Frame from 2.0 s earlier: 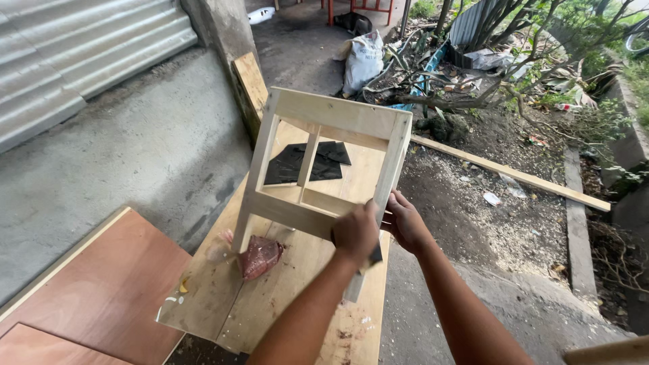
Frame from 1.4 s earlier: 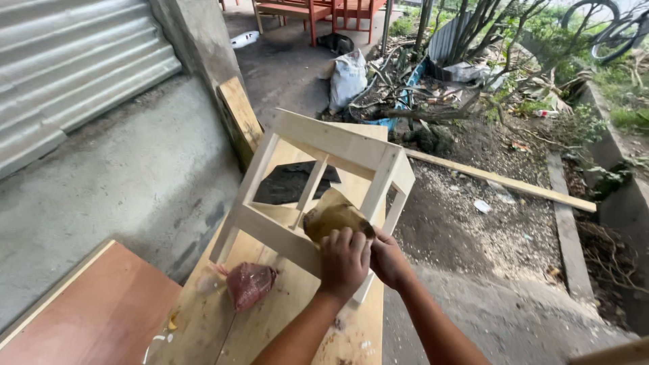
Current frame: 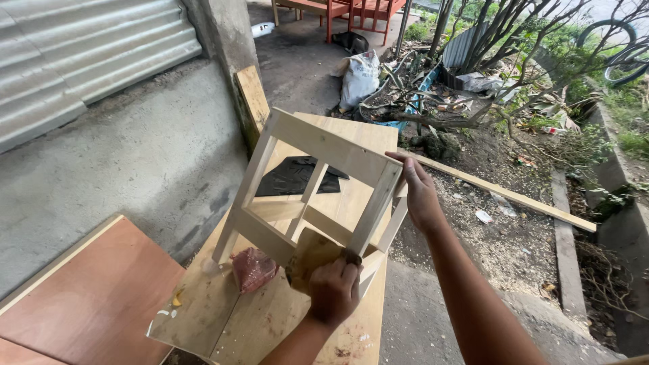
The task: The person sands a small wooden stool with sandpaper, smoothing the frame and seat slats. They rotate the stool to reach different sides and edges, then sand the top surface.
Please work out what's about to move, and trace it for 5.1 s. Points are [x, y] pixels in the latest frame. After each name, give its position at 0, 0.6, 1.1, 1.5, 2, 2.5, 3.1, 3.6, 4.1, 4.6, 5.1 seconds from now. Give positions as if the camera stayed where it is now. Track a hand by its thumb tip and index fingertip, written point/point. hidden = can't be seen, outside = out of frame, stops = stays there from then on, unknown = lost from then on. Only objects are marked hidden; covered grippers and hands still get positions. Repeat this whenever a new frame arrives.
small wooden stool: [319, 198] [315, 199] [315, 209] [315, 215] [315, 213] [314, 214] [326, 212] [332, 211] [337, 212] [341, 219] [337, 218]
folded brown-backed sandpaper: [317, 259] [336, 222] [276, 166] [317, 160] [284, 141] [298, 137] [309, 143] [386, 165] [383, 165] [351, 158] [315, 145]
left hand: [362, 263]/[355, 269] [388, 223]/[384, 220] [313, 136]/[313, 148] [368, 156]/[363, 159] [317, 134]/[299, 119] [315, 154]/[314, 144] [332, 159]/[337, 145] [398, 189]/[413, 177] [392, 181]/[398, 167] [356, 173]/[355, 161] [336, 157]/[333, 151]
right hand: [410, 160]/[388, 157] [416, 163]/[387, 161] [411, 172]/[381, 171] [412, 179]/[397, 176] [375, 211]/[399, 176] [369, 202]/[392, 168] [389, 202]/[411, 166] [400, 204]/[430, 166] [416, 207]/[443, 171] stops

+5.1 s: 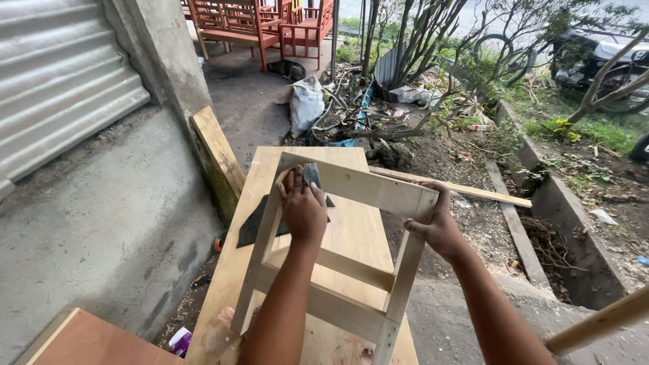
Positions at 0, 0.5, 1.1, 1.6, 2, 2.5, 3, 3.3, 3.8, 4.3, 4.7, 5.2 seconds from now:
small wooden stool: [335, 248] [334, 249] [339, 245] [346, 241] [337, 244] [332, 237] [319, 252] [318, 263] [304, 254] [385, 244] [371, 239] [357, 240]
folded brown-backed sandpaper: [301, 179] [275, 155] [268, 202] [253, 242] [293, 254] [274, 248] [318, 248] [270, 232] [249, 228] [300, 193] [288, 191] [259, 172]
left hand: [325, 188]/[320, 183] [278, 143]/[279, 151] [275, 205]/[274, 202] [266, 258]/[267, 238] [308, 269]/[313, 256] [302, 264]/[298, 248] [304, 250]/[315, 245] [302, 211]/[253, 222] [284, 218]/[238, 214] [319, 185]/[326, 190] [297, 188]/[310, 192] [266, 176]/[269, 185]
right hand: [406, 224]/[426, 185] [405, 228]/[424, 189] [408, 231]/[428, 191] [412, 217]/[431, 179] [402, 215]/[419, 177] [398, 208]/[415, 170] [393, 213]/[392, 193] [385, 210]/[374, 205] [379, 199]/[370, 206] [477, 210]/[475, 218] [445, 242]/[460, 242] [430, 224]/[423, 252]

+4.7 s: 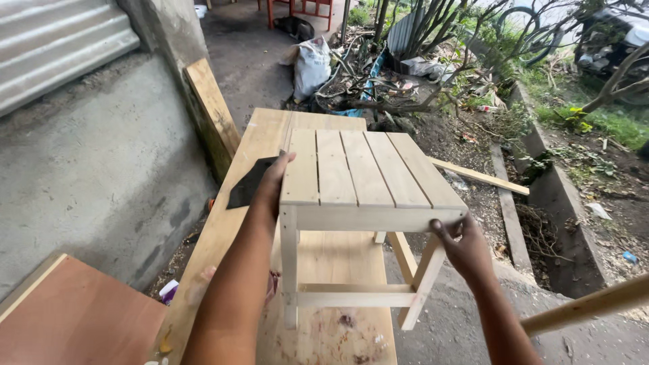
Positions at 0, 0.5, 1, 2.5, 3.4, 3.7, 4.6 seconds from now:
small wooden stool: [363, 213] [349, 213] [345, 209] [336, 209] [330, 213] stops
folded brown-backed sandpaper: [283, 157] [255, 135] [364, 156] [374, 155] [405, 171] [395, 139] [383, 159]
left hand: [292, 154]/[306, 160] [261, 139]/[264, 149] [384, 179]/[379, 178] [375, 184]/[385, 166] [419, 200]/[429, 181] [418, 187]/[426, 169] [401, 185]/[407, 171]
right hand: [436, 223]/[452, 223] [424, 203]/[413, 230] [421, 205]/[405, 222] [434, 193]/[403, 210] [425, 200]/[403, 191] [425, 197]/[403, 195] [427, 191]/[406, 194]

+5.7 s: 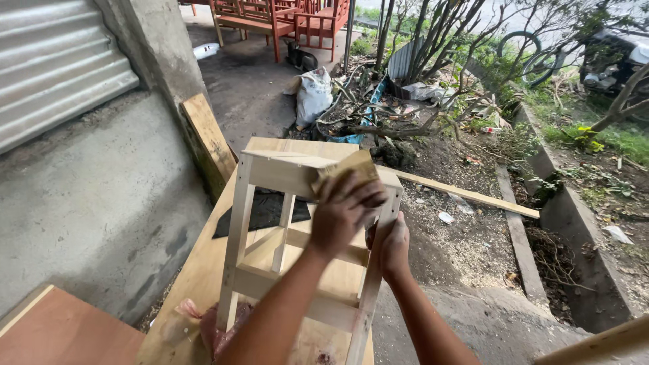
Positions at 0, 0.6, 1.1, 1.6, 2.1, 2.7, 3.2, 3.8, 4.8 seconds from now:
small wooden stool: [309, 233] [318, 236] [320, 239] [322, 242] [317, 238] [311, 240] stops
folded brown-backed sandpaper: [348, 175] [334, 164] [355, 167] [384, 173] [395, 172] [356, 197] [361, 183] [359, 192] [349, 187]
left hand: [371, 208]/[378, 193] [356, 202]/[357, 195] [373, 205]/[369, 198] [379, 205]/[366, 200] [407, 205]/[419, 192] [384, 217]/[390, 195] [386, 217]/[387, 197] [383, 218]/[387, 197] [379, 210]/[378, 187]
right hand: [402, 213]/[378, 222] [414, 218]/[392, 228] [420, 221]/[395, 232] [419, 220]/[398, 225] [417, 215]/[391, 227] [410, 220]/[383, 215] [411, 213]/[385, 213] stops

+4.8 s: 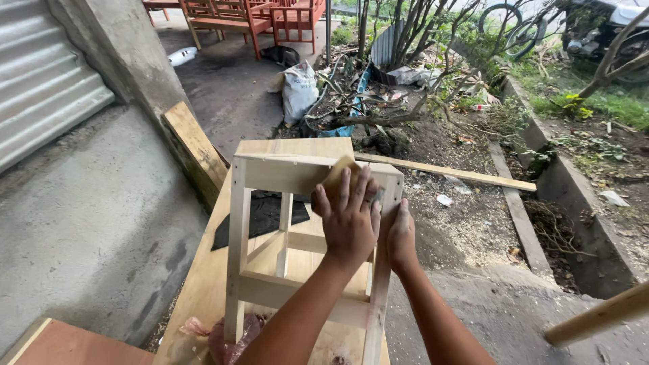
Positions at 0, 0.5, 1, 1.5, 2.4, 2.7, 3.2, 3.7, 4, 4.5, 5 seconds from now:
small wooden stool: [312, 235] [314, 236] [314, 234] [311, 236] [324, 236] [325, 236] [334, 234] stops
folded brown-backed sandpaper: [345, 182] [344, 184] [344, 178] [338, 193] [286, 188] [270, 183] [314, 187] [341, 185] [305, 186] [286, 173] [234, 157]
left hand: [377, 203]/[374, 180] [376, 206]/[375, 185] [372, 209]/[371, 189] [369, 208]/[367, 188] [317, 195]/[304, 175] [298, 187]/[283, 170] [327, 197]/[312, 175] [347, 194]/[341, 186] [308, 185]/[291, 167] [308, 176]/[295, 164] [253, 158]/[254, 164]
right hand: [406, 201]/[379, 202] [405, 204]/[380, 204] [406, 204]/[382, 210] [405, 205]/[380, 221] [416, 196]/[390, 213] [396, 195]/[392, 210] [389, 212]/[395, 205] [393, 211]/[399, 205] stops

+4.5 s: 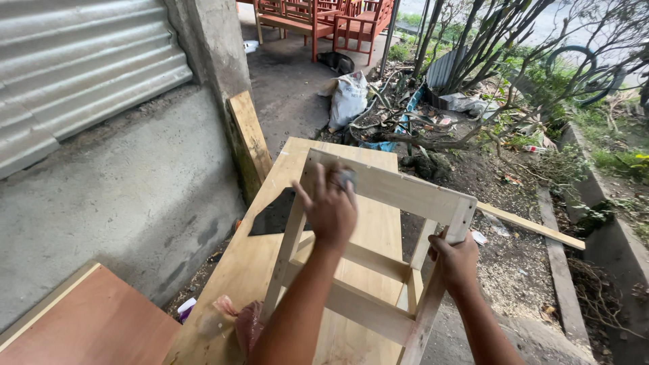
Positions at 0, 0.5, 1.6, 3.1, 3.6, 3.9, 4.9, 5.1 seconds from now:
small wooden stool: [367, 248] [366, 248] [364, 256] [360, 254] stops
folded brown-backed sandpaper: [335, 177] [289, 152] [295, 177] [297, 196] [301, 200] [299, 202] [305, 202] [304, 195]
left hand: [356, 185]/[345, 171] [307, 156]/[305, 163] [336, 179]/[338, 175] [336, 193]/[337, 188] [339, 194]/[340, 190] [339, 198]/[342, 192] [348, 192]/[350, 193] [346, 191]/[345, 192]
right hand: [432, 238]/[440, 236] [433, 240]/[440, 237] [431, 252]/[437, 250] [422, 249]/[431, 246] stops

